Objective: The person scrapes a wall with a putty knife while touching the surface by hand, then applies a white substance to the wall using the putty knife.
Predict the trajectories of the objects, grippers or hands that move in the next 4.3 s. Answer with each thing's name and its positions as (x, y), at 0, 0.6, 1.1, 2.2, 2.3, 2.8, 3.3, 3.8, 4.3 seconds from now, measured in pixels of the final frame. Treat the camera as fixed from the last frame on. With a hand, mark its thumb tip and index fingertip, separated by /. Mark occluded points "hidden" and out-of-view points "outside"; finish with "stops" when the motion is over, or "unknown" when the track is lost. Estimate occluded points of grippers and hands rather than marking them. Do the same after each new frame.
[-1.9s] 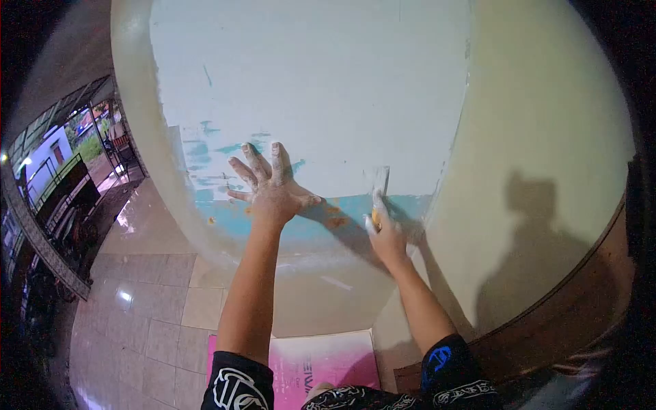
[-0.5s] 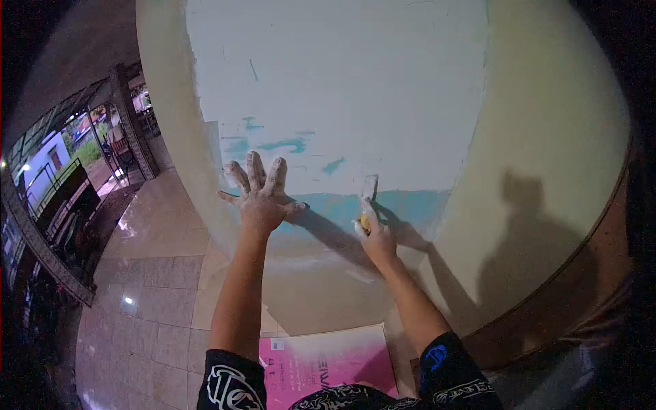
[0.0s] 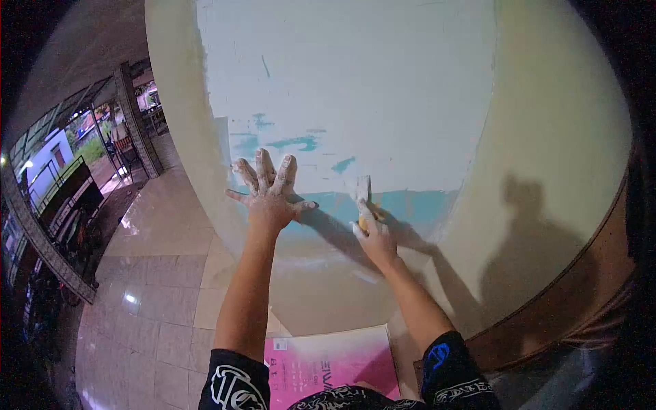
yellow-handled putty knife: (363, 202) (350, 210) (347, 169) (361, 131) (361, 166) (370, 164) (402, 133) (403, 170) (426, 144)
left hand: (314, 210)/(287, 159) (281, 198)/(273, 144) (280, 194)/(274, 143) (279, 198)/(273, 143) (282, 200)/(274, 143) (324, 177)/(298, 121) (361, 164)/(309, 104) (370, 166)/(307, 109) (391, 168)/(334, 109)
right hand: (352, 224)/(361, 198) (341, 230)/(348, 201) (332, 197)/(345, 164) (348, 163)/(363, 128) (348, 190)/(360, 158) (363, 190)/(369, 159) (395, 166)/(404, 137) (395, 184)/(407, 157) (419, 165)/(427, 139)

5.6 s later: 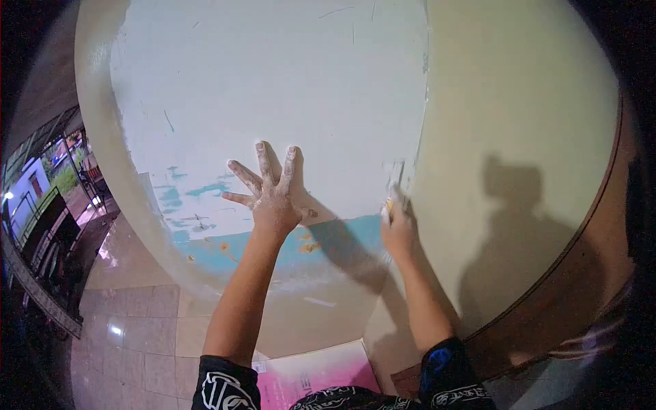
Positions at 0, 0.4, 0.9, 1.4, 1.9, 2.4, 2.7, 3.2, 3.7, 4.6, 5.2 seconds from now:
yellow-handled putty knife: (392, 189) (395, 195) (390, 220) (392, 211) (391, 189) (378, 223) (371, 215) (359, 230) (354, 212) (331, 238) (312, 234)
left hand: (312, 216)/(295, 151) (310, 213)/(294, 151) (309, 215)/(293, 152) (319, 218)/(290, 166) (305, 224)/(290, 165) (292, 237)/(271, 187) (297, 217)/(264, 181) (275, 225)/(216, 188) (275, 227)/(218, 189) (238, 245)/(206, 204) (238, 250)/(211, 205)
right hand: (384, 209)/(393, 187) (387, 205)/(398, 189) (384, 229)/(394, 209) (384, 230)/(393, 210) (384, 212)/(392, 195) (371, 240)/(380, 218) (363, 235)/(371, 212) (350, 243)/(357, 218) (345, 238)/(353, 208) (325, 254)/(327, 227) (306, 252)/(313, 225)

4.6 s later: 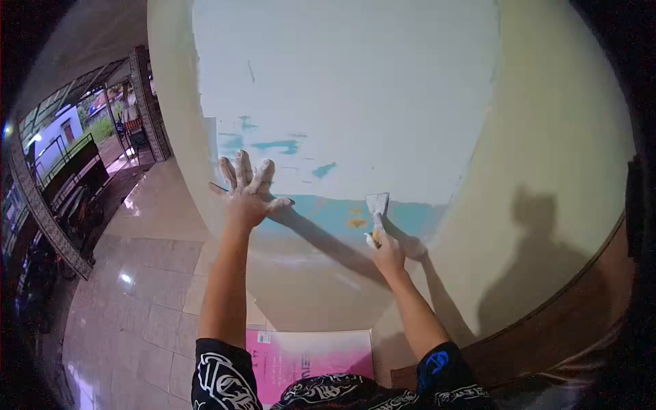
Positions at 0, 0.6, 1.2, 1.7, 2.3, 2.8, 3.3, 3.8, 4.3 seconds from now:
yellow-handled putty knife: (377, 218) (359, 211) (348, 193) (339, 218) (355, 167) (351, 184) (346, 189) (349, 168) (359, 154)
left hand: (289, 207)/(264, 163) (288, 212)/(269, 164) (291, 194)/(268, 164) (289, 194)/(271, 162) (291, 196)/(269, 165) (288, 174)/(264, 133) stops
right hand: (368, 232)/(376, 207) (350, 227)/(363, 203) (335, 216)/(349, 189) (331, 234)/(340, 206) (342, 193)/(358, 164) (341, 210)/(352, 176) (337, 212)/(349, 179) (340, 196)/(352, 163) (348, 186)/(362, 154)

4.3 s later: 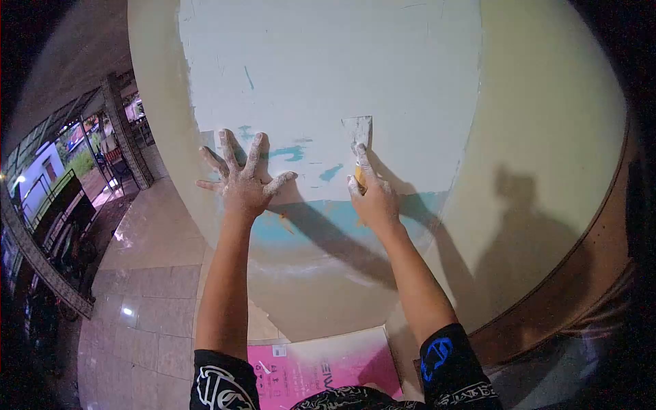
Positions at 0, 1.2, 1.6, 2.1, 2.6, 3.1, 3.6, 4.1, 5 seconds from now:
yellow-handled putty knife: (359, 152) (395, 146) (410, 143) (428, 166) (434, 175) (450, 148) (451, 153) (442, 178) (434, 203)
right hand: (351, 184)/(362, 151) (386, 176)/(396, 147) (403, 173)/(408, 154) (418, 185)/(427, 166) (426, 188)/(435, 167) (445, 169)/(445, 157) (446, 170)/(446, 160) (435, 194)/(444, 173) (428, 215)/(437, 195)

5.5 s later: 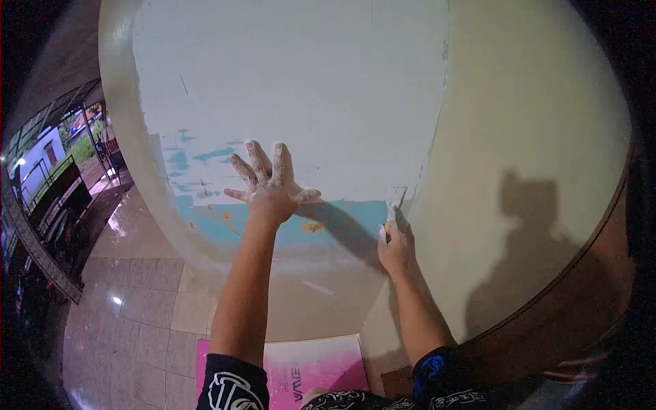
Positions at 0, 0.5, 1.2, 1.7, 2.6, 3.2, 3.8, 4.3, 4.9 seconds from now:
yellow-handled putty knife: (392, 211) (392, 191) (376, 215) (369, 197) (355, 202) (360, 171) (365, 170) (374, 194) (399, 149)
left hand: (321, 194)/(274, 146) (321, 195)/(276, 149) (319, 196)/(273, 149) (317, 194)/(279, 147) (318, 195)/(277, 148) (290, 174)/(244, 128) (291, 172)/(243, 126) (303, 173)/(261, 119) (304, 182)/(279, 121)
right hand: (380, 228)/(391, 206) (379, 212)/(389, 195) (365, 234)/(377, 211) (357, 220)/(369, 195) (346, 223)/(357, 198) (350, 199)/(360, 170) (352, 196)/(367, 167) (365, 210)/(375, 183) (383, 177)/(391, 170)

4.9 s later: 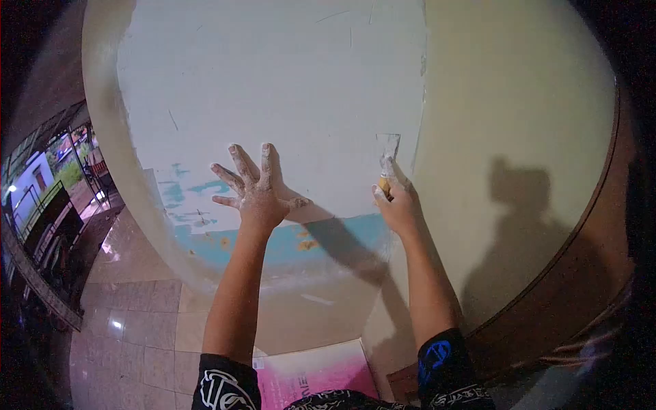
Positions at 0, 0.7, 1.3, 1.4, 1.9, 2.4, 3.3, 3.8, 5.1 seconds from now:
yellow-handled putty knife: (385, 165) (386, 201) (376, 180) (371, 210) (342, 212) (334, 183) (327, 202) (316, 221) (295, 233)
left hand: (297, 205)/(268, 149) (304, 206)/(265, 149) (284, 218)/(259, 171) (270, 225)/(238, 183) (265, 227)/(232, 186) (241, 217)/(210, 174) stops
right hand: (372, 194)/(379, 185) (376, 220)/(383, 202) (370, 204)/(377, 173) (366, 228)/(372, 201) (337, 230)/(342, 204) (328, 211)/(335, 180) (320, 228)/(330, 203) (312, 246)/(315, 217) (292, 253)/(295, 225)

